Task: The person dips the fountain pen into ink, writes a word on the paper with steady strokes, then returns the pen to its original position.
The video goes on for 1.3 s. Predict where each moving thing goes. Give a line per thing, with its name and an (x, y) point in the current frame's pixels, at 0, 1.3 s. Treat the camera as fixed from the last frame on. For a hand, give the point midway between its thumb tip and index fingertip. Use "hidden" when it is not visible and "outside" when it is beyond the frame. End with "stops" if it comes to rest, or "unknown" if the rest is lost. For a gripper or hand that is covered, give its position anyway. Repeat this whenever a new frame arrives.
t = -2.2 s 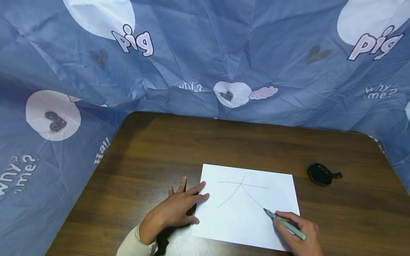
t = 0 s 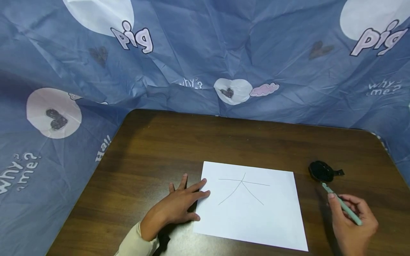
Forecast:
light green fountain pen: (341, 203) (343, 184)
right hand: (327, 192) (340, 183)

